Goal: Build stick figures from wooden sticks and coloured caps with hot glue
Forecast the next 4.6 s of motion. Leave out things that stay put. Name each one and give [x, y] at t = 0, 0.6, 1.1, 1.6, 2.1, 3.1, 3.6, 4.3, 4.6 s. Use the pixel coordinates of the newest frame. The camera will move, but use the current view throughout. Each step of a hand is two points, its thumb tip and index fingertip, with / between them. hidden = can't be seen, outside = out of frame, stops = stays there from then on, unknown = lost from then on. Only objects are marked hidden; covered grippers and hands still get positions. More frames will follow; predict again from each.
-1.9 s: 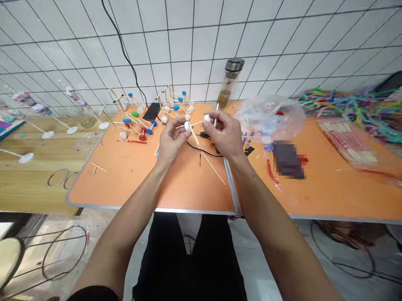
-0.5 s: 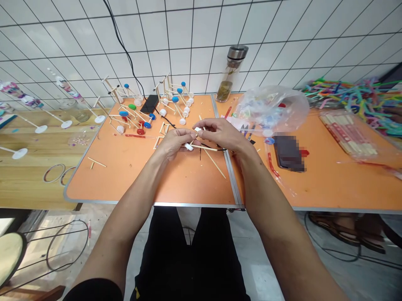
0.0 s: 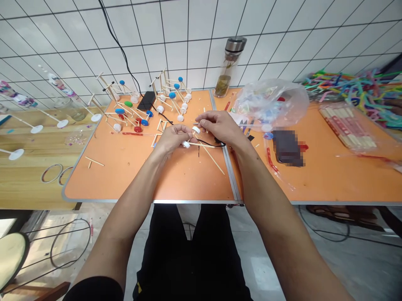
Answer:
wooden stick frame with two white caps: [191, 138] [192, 135] [193, 131] [188, 153] stops
short wooden stick: [205, 114] [201, 118] [205, 119] [205, 113] [203, 115] [201, 126] [176, 108] stops
black hot glue gun: hidden hidden hidden hidden hidden hidden [213, 127] [215, 119] [223, 97]
left hand: [196, 135]/[190, 134] [190, 118]/[191, 131] [201, 131]/[186, 131] [193, 152]/[181, 148] [186, 152]/[181, 150] [202, 132]/[200, 124] [181, 118]/[178, 116] stops
right hand: [199, 124]/[195, 124] [192, 132]/[193, 128] [193, 126]/[196, 125] [205, 121]/[196, 120] [202, 123]/[195, 122] [196, 110]/[198, 122] [224, 118]/[221, 113] [216, 127]/[221, 119] [225, 113]/[230, 103]

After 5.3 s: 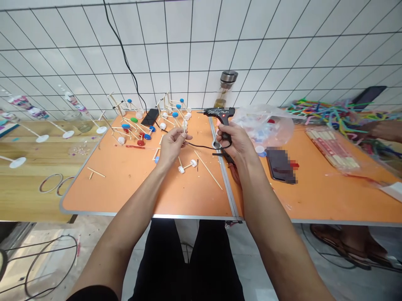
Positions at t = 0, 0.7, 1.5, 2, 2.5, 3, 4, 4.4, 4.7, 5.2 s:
black hot glue gun: [220, 115] [214, 113] [212, 116] stops
right hand: [215, 127]/[221, 126] [212, 117]/[213, 121] [208, 122]/[209, 121] [208, 122]/[209, 123] stops

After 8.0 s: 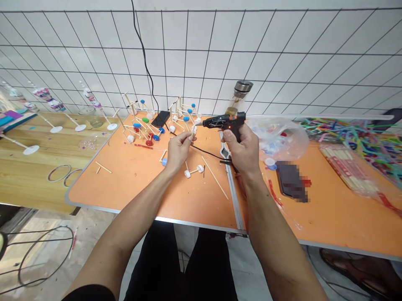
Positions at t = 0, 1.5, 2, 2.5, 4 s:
short wooden stick: [193, 131] [193, 131] [191, 131] [194, 133] [205, 143]
black hot glue gun: [225, 123] [224, 122] [224, 136] [223, 143] hidden
left hand: [191, 137]/[197, 136] [191, 137]/[197, 137] [190, 136]/[195, 136] [194, 136]/[198, 137] [192, 169]/[189, 168]

